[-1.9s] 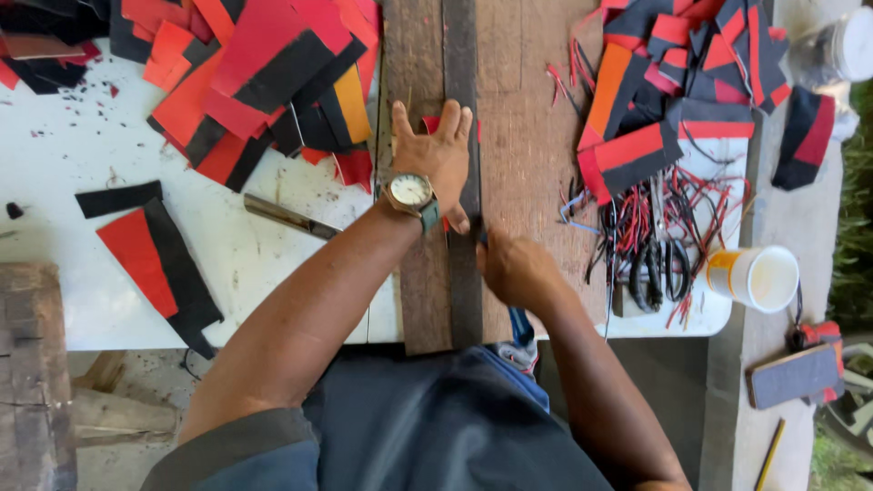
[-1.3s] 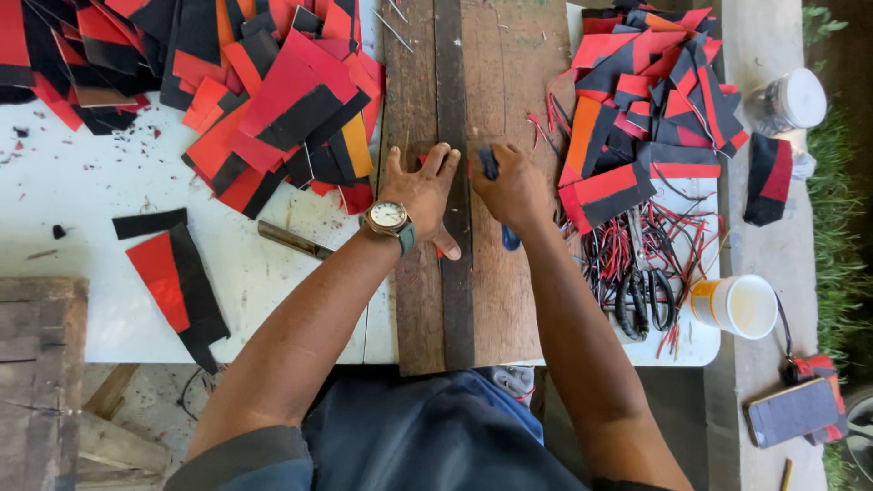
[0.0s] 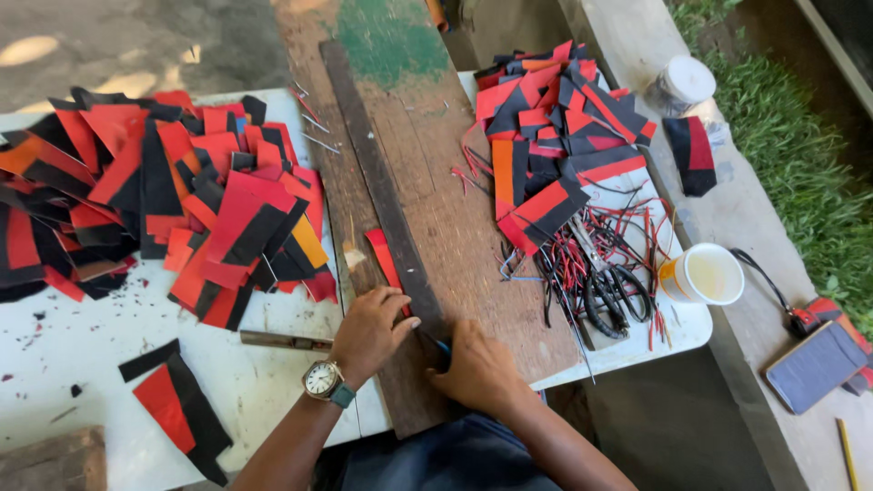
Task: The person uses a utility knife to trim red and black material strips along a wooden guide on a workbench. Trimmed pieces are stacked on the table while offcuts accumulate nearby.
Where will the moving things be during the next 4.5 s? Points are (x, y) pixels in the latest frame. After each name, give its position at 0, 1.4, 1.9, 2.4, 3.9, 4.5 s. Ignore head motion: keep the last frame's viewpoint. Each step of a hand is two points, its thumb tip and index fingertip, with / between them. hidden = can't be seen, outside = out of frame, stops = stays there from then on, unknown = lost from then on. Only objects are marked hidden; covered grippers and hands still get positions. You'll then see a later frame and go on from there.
blue utility knife: (439, 346) (499, 354) (461, 375) (462, 374) (484, 356) (494, 315)
long dark metal straightedge: (386, 205) (430, 238) (405, 240) (409, 243) stops
red and black patchwork strip: (385, 262) (408, 258) (405, 269) stops
left hand: (415, 322)/(406, 302) (397, 229)/(365, 209) (417, 293)/(408, 234) (419, 293)/(408, 229) (420, 295)/(404, 227) (429, 308)/(401, 212)
right hand: (430, 373)/(462, 329) (476, 374)/(496, 335) (442, 412)/(458, 328) (439, 414)/(455, 328) (453, 388)/(469, 325) (458, 309)/(469, 290)

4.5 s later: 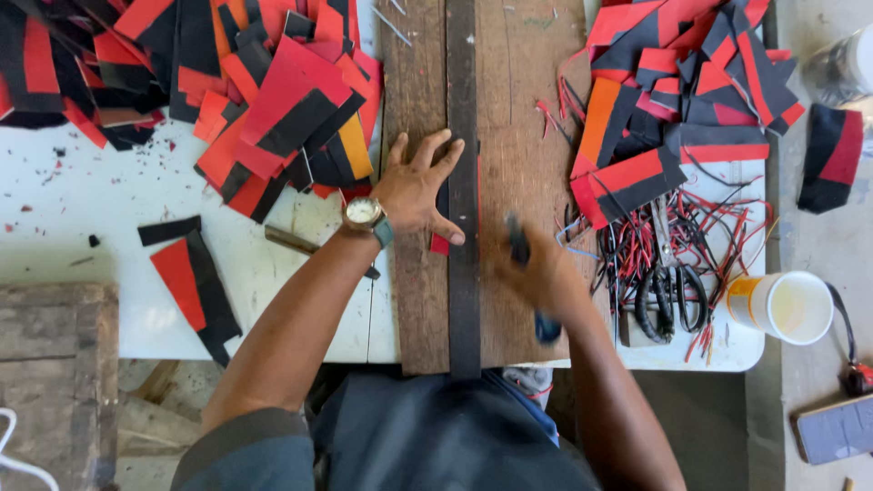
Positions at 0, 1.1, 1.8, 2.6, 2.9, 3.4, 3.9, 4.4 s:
blue utility knife: (529, 277) (519, 297) (534, 310) (514, 211) (516, 205) (512, 224) (507, 310) (523, 220)
long dark metal straightedge: (462, 177) (462, 182) (463, 182) (468, 177) (470, 183) (471, 186) (473, 197) (471, 181)
red and black patchwork strip: (442, 205) (443, 204) (442, 202) (444, 243) (447, 248) (449, 254) (451, 246) (449, 242)
left hand: (463, 249)/(461, 135) (460, 246)/(459, 137) (460, 245)/(460, 135) (464, 259)/(464, 136) (470, 261)/(469, 135) (466, 263)/(470, 162) (466, 251)/(468, 147) (470, 254)/(470, 130)
right hand: (494, 260)/(510, 243) (484, 314)/(517, 295) (497, 297)/(524, 289) (500, 168)/(512, 172) (493, 160)/(511, 166) (492, 192)/(505, 182) (486, 269)/(505, 268) (504, 176)/(519, 184)

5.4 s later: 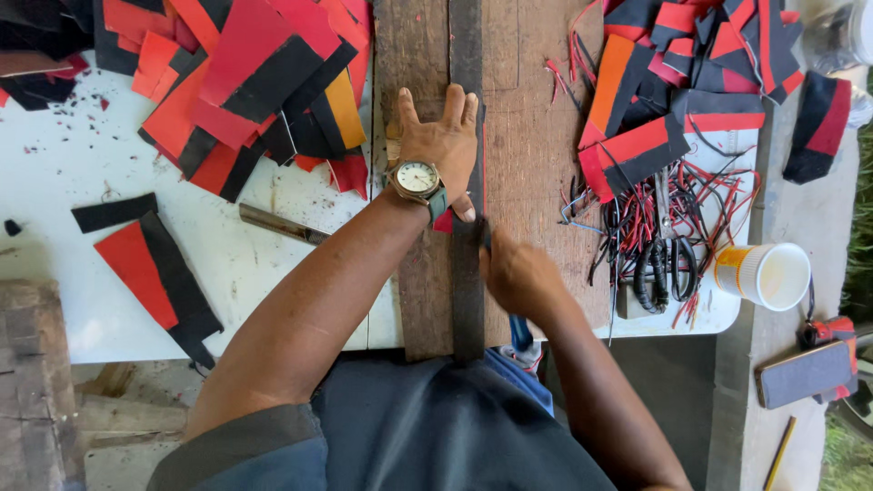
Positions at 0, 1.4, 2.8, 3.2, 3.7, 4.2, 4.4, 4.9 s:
blue utility knife: (507, 289) (513, 319) (539, 178) (521, 247) (533, 238) (536, 246) (524, 247) (515, 244)
long dark metal straightedge: (467, 157) (464, 150) (457, 132) (452, 109) (477, 95) (492, 98) (488, 80) (480, 58)
red and black patchwork strip: (443, 218) (441, 207) (440, 180) (435, 176) (451, 164) (388, 124) (280, 62) (280, 62)
left hand: (460, 231)/(465, 93) (462, 217)/(463, 84) (469, 136)/(444, 80) (445, 122)/(439, 82) (458, 131)/(431, 80) (387, 85)/(389, 48) (434, 29)/outside (612, 122)/(608, 114)
right hand: (483, 252)/(498, 249) (490, 288)/(506, 289) (527, 192)/(552, 189) (489, 262)/(521, 239) (505, 262)/(544, 219) (512, 267)/(549, 225) (503, 267)/(537, 226) (494, 268)/(527, 231)

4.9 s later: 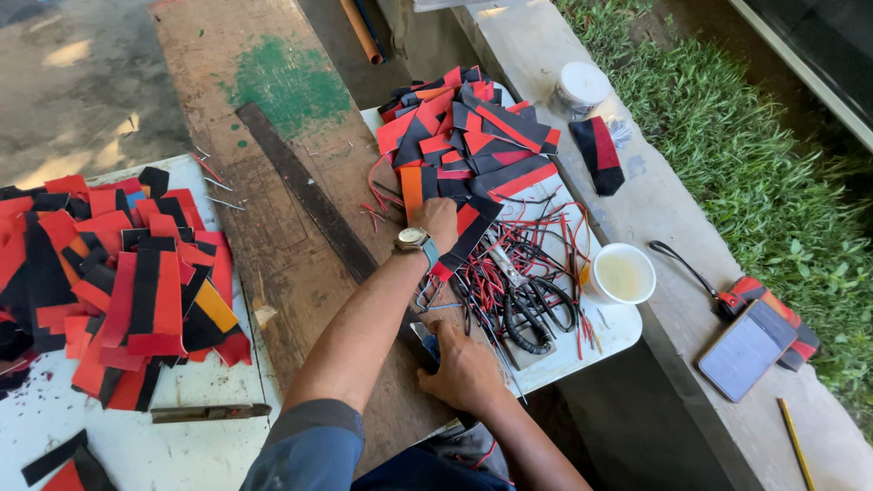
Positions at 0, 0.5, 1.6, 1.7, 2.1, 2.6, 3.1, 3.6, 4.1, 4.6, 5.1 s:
blue utility knife: (430, 344) (432, 338) (425, 374) (400, 383) (392, 397) (399, 372) (400, 439) (399, 414) (399, 411) (398, 409) (453, 362)
long dark metal straightedge: (329, 225) (330, 227) (343, 268) (328, 274) (333, 282) (336, 286) (332, 279) (334, 286) (331, 284) (330, 282) (339, 281)
red and black patchwork strip: (465, 232) (474, 224) (314, 318) (319, 309) (319, 316) (320, 316) (324, 313) (321, 316) (317, 317) (316, 317) (325, 317)
left hand: (458, 218)/(455, 214) (493, 192)/(487, 171) (341, 315)/(303, 254) (363, 338)/(338, 275) (360, 335)/(342, 265) (360, 339)/(333, 267) (359, 339)/(331, 267) (360, 344)/(329, 267) (362, 338)/(330, 262) stops
right hand: (419, 373)/(436, 328) (423, 369)/(439, 318) (393, 398)/(421, 346) (379, 408)/(399, 352) (373, 423)/(392, 352) (378, 394)/(389, 330) (370, 449)/(364, 431) (383, 452)/(395, 368) (383, 449)/(394, 364) (384, 445)/(394, 361) (421, 345)/(436, 326)

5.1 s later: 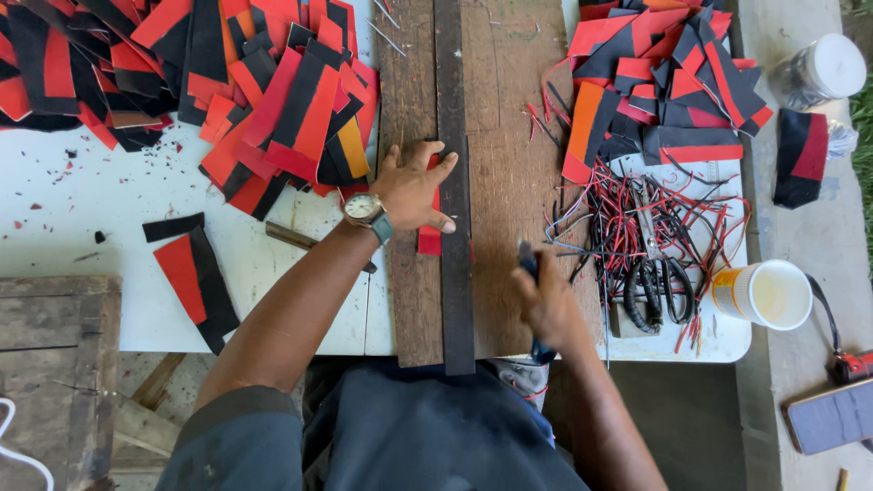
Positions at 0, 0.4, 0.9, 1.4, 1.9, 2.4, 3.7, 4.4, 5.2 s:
blue utility knife: (533, 300) (507, 218) (504, 201) (505, 233) (504, 334) (513, 204) (519, 222) (509, 211) (514, 332)
long dark metal straightedge: (453, 175) (455, 177) (462, 185) (464, 190) (465, 194) (465, 186) (466, 184) (469, 190) (469, 192)
red and black patchwork strip: (434, 205) (434, 237) (439, 246) (443, 248) (443, 236) (444, 249) (445, 240) (448, 252) (448, 241)
left hand: (454, 234)/(456, 150) (451, 250)/(457, 136) (458, 254)/(462, 138) (463, 255)/(466, 137) (461, 245)/(464, 129) (464, 263)/(465, 144) (464, 256)/(463, 134) (466, 262)/(470, 152) (464, 255)/(466, 139)
right hand: (511, 270)/(528, 259) (486, 178)/(497, 185) (482, 160)/(496, 168) (483, 195)/(499, 202) (486, 306)/(503, 310) (494, 158)/(505, 165) (498, 177)/(511, 181) (490, 179)/(496, 182) (490, 291)/(507, 288)

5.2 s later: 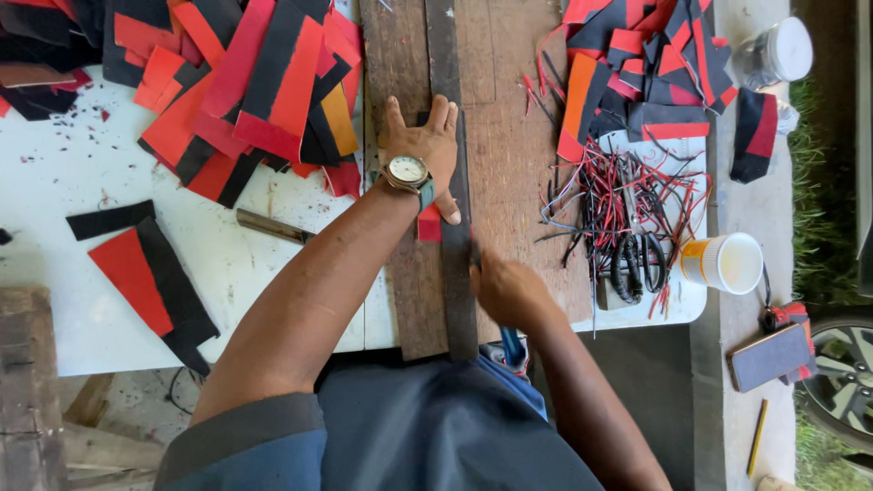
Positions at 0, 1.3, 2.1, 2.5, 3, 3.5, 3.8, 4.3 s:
blue utility knife: (496, 307) (442, 267) (567, 294) (544, 285) (463, 306) stops
long dark metal straightedge: (452, 166) (427, 92) (505, 174) (491, 153) (440, 135) (439, 140) stops
red and black patchwork strip: (430, 218) (406, 186) (476, 177) (432, 175) (427, 178) (421, 180) stops
left hand: (448, 233)/(447, 107) (412, 158)/(407, 119) (440, 182)/(435, 172) (421, 134)/(397, 114) (436, 201)/(429, 139) (438, 219)/(433, 140) (438, 218)/(432, 135) (437, 215)/(432, 132)
right hand: (472, 268)/(487, 263) (424, 292)/(464, 251) (538, 305)/(537, 256) (511, 300)/(524, 247) (447, 356)/(473, 262) (451, 365)/(472, 263) stops

